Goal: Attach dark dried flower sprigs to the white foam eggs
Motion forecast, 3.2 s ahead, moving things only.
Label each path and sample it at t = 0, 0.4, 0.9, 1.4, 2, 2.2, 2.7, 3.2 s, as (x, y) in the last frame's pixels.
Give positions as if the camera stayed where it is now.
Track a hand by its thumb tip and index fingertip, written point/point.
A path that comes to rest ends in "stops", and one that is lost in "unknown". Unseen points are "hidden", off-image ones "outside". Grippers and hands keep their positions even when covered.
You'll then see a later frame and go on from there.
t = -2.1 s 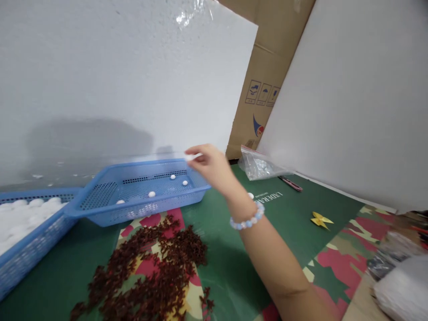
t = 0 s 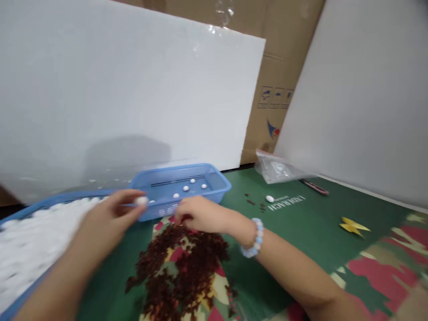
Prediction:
white foam egg: (141, 202) (176, 218) (178, 216) (176, 218) (177, 216) (178, 218) (178, 222) (180, 225)
dark dried flower sprig: hidden (193, 214) (185, 213) (182, 216) (181, 217) (182, 219) (182, 220) (183, 223)
left hand: (141, 206)/(136, 199) (177, 215)/(179, 211) (181, 217)/(183, 206) (178, 216)/(179, 213) (176, 213)/(179, 210) (177, 213)/(182, 211) (180, 219)/(177, 219) (182, 225)/(178, 225)
right hand: (185, 221)/(177, 228) (194, 213)/(191, 221) (188, 215)/(184, 212) (185, 219)/(185, 213) (183, 218)/(182, 215) (184, 219)/(182, 218) (181, 220)/(180, 210) (183, 220)/(180, 202)

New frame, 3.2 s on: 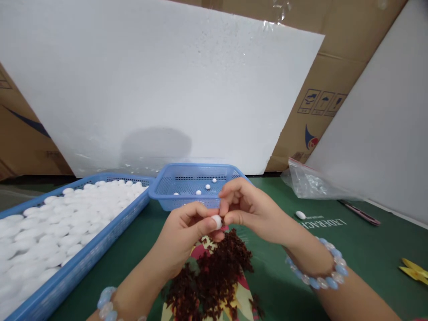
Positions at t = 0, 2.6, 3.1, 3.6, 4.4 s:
white foam egg: (216, 222) (213, 182) (190, 181) stops
right hand: (221, 218)/(221, 199) (215, 184)/(209, 179) (221, 185)/(210, 177) (210, 235)/(203, 235) (205, 226)/(200, 234)

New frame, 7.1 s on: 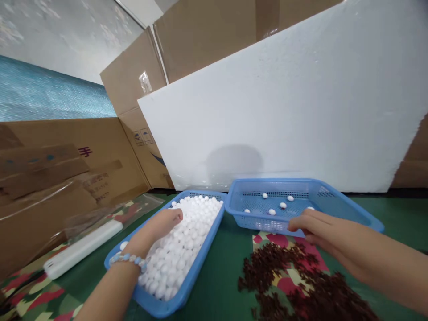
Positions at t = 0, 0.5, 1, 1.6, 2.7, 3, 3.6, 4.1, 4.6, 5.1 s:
white foam egg: hidden hidden hidden (171, 209) (266, 226) (269, 228) (276, 240) (267, 238) (256, 226) (251, 226)
white foam egg: hidden hidden hidden hidden (250, 225) (254, 229) (259, 241) (251, 237) (243, 228) hidden
left hand: (184, 222)/(182, 223) (188, 231)/(186, 227) (189, 237)/(184, 238) (181, 214)/(179, 219) (267, 227)/(268, 227) (271, 230)/(276, 222) (281, 244)/(291, 234) (270, 238)/(269, 232) (253, 225)/(256, 219) (253, 226)/(256, 218)

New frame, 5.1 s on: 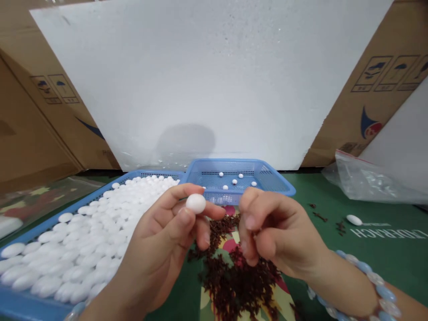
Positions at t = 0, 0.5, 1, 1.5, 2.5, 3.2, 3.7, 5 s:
white foam egg: (196, 203) (185, 193) (188, 197) (195, 204) (199, 212) (218, 235) (220, 248) (221, 239)
white foam egg: hidden hidden hidden (190, 217) (198, 228) (201, 239) (204, 250) (207, 241)
dark dried flower sprig: hidden hidden (245, 221) (245, 226) (243, 253) (235, 239) (239, 252) (232, 238)
left hand: (199, 203)/(203, 193) (188, 188)/(193, 184) (191, 190)/(190, 187) (197, 198)/(201, 191) (205, 202)/(203, 204) (221, 234)/(222, 227) (233, 258)/(225, 241) (230, 246)/(228, 231)
right hand: (264, 248)/(259, 227) (231, 241)/(231, 226) (249, 221)/(243, 216) (251, 230)/(263, 221) unknown

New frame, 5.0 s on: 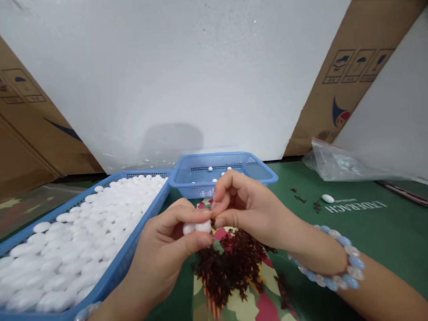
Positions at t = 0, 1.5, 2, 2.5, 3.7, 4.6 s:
white foam egg: (203, 226) hidden hidden (232, 197) hidden hidden
white foam egg: (189, 229) hidden hidden (95, 241) (170, 199) (184, 202)
white foam egg: hidden hidden hidden hidden (176, 181) (207, 194)

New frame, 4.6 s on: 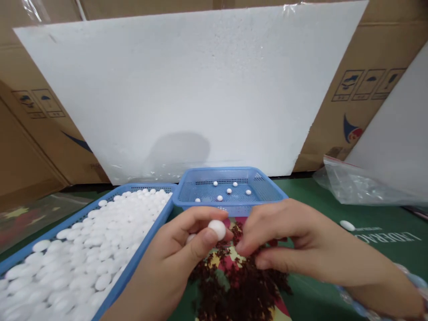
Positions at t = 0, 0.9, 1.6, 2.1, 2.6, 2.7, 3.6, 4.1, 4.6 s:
white foam egg: hidden (288, 236) (276, 242) (280, 241) (283, 247) (270, 233) hidden hidden hidden
white foam egg: (191, 239) hidden (196, 250) (199, 255) (198, 263) (194, 255) hidden hidden hidden
white foam egg: (217, 230) (219, 233) (224, 239) (227, 244) (228, 249) (223, 243) (209, 230) (212, 233) (209, 230)
dark dried flower sprig: hidden (250, 251) (238, 253) (242, 253) (243, 257) (239, 247) hidden hidden hidden
left hand: (222, 226)/(228, 218) (225, 230)/(232, 223) (233, 240)/(234, 232) (235, 251)/(242, 237) (231, 261)/(239, 239) (235, 265)/(230, 235) (214, 226)/(212, 225) (216, 228)/(215, 234) (214, 224)/(210, 230)
right hand: (249, 263)/(233, 264) (244, 245)/(247, 258) (241, 240)/(245, 269) (251, 243)/(253, 277) (247, 244)/(251, 274) (240, 238)/(245, 259) (212, 227)/(220, 231) (214, 226)/(221, 233) (213, 228)/(202, 232)

